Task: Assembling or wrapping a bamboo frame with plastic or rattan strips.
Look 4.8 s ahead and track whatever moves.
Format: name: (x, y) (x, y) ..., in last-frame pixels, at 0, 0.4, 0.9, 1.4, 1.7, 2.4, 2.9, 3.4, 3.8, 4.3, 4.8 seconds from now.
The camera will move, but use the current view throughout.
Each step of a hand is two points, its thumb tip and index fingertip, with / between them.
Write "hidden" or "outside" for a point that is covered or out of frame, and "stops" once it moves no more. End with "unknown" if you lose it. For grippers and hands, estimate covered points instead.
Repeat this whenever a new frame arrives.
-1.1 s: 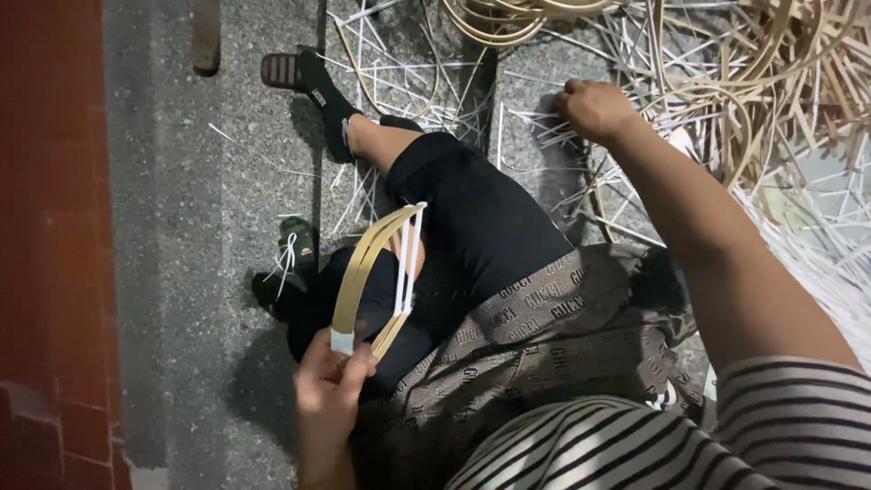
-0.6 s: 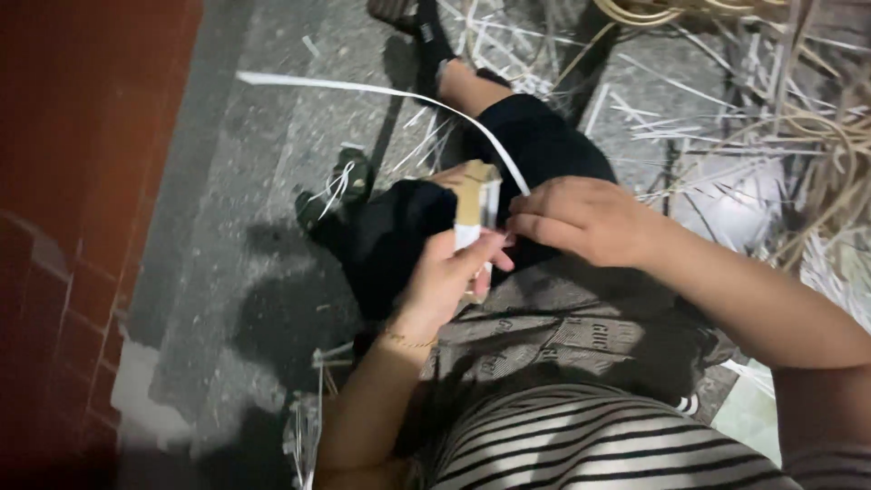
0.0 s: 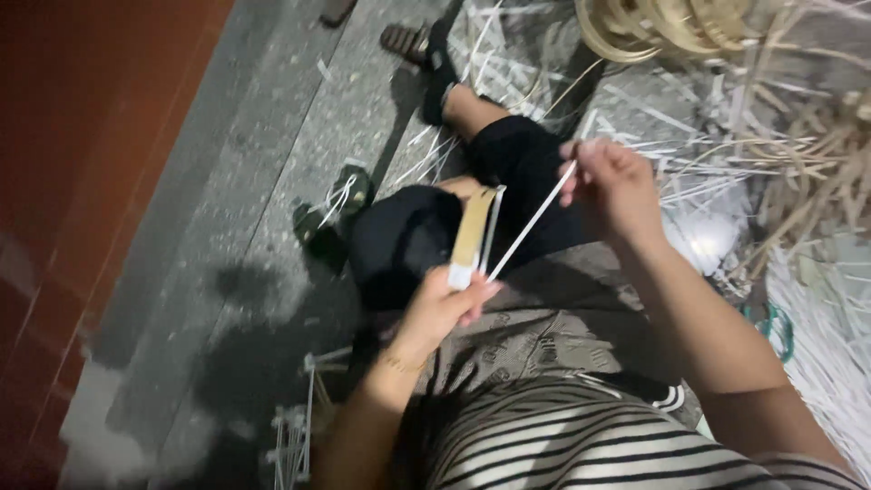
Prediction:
curved bamboo frame with white crossbars: (475, 245) (458, 243) (475, 243) (466, 266) (471, 262) (477, 261) (468, 256) (493, 263) (482, 253) (508, 266) (488, 259)
white plastic wrapping strip: (539, 214) (570, 173) (530, 260) (552, 198) (555, 200) (540, 335) (530, 318) (458, 224) (468, 265) (471, 200) (472, 267)
left hand: (490, 287)/(486, 294) (454, 295)/(450, 304) (483, 292)/(480, 295) (442, 269)/(436, 235) (453, 264)/(448, 242) (460, 270)/(452, 248) (458, 262)/(452, 237) (466, 278)/(461, 248) (462, 265)/(463, 247) (482, 286)/(476, 259) (471, 272)/(472, 255)
right hand: (578, 153)/(562, 165) (645, 96)/(616, 104) (507, 289)/(491, 284) (486, 194)/(487, 192) (472, 210)/(474, 208) (507, 314)/(506, 309) (485, 293)/(479, 287) (480, 256)/(479, 259) (488, 287)/(479, 285) (469, 211)/(484, 227) (496, 298)/(479, 297)

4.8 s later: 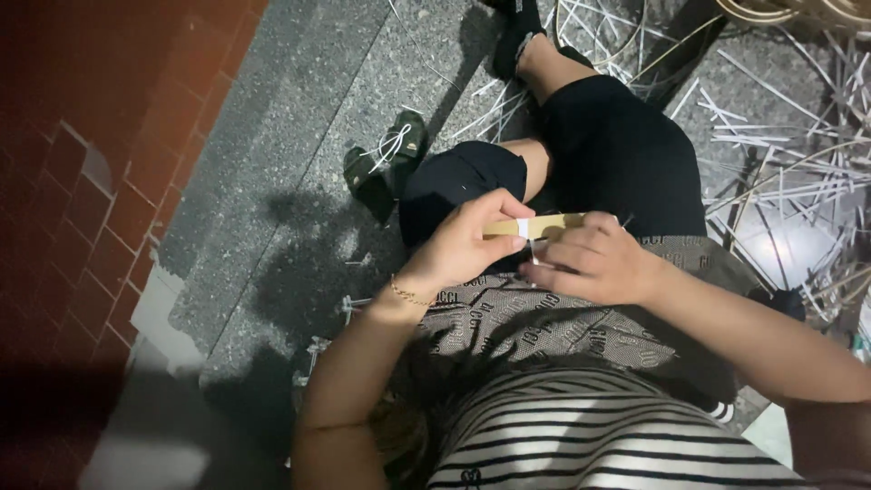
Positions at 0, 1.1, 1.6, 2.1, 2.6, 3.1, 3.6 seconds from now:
curved bamboo frame with white crossbars: (544, 227) (530, 234) (530, 207) (527, 172) (654, 205) (660, 198) (672, 193)
white plastic wrapping strip: (525, 234) (550, 233) (466, 174) (497, 208) (539, 203) (543, 201) (548, 199)
left hand: (524, 239)/(527, 221) (530, 246)/(531, 226) (461, 202)/(475, 184) (481, 207)/(500, 206) (506, 214)/(530, 242) (514, 211)/(539, 232) (522, 212)/(546, 230)
right hand: (548, 270)/(530, 267) (555, 242)/(559, 244) (613, 109)/(598, 116) (583, 220)/(576, 229) (544, 207)/(545, 202) (547, 204)/(552, 200) (550, 209)/(554, 202)

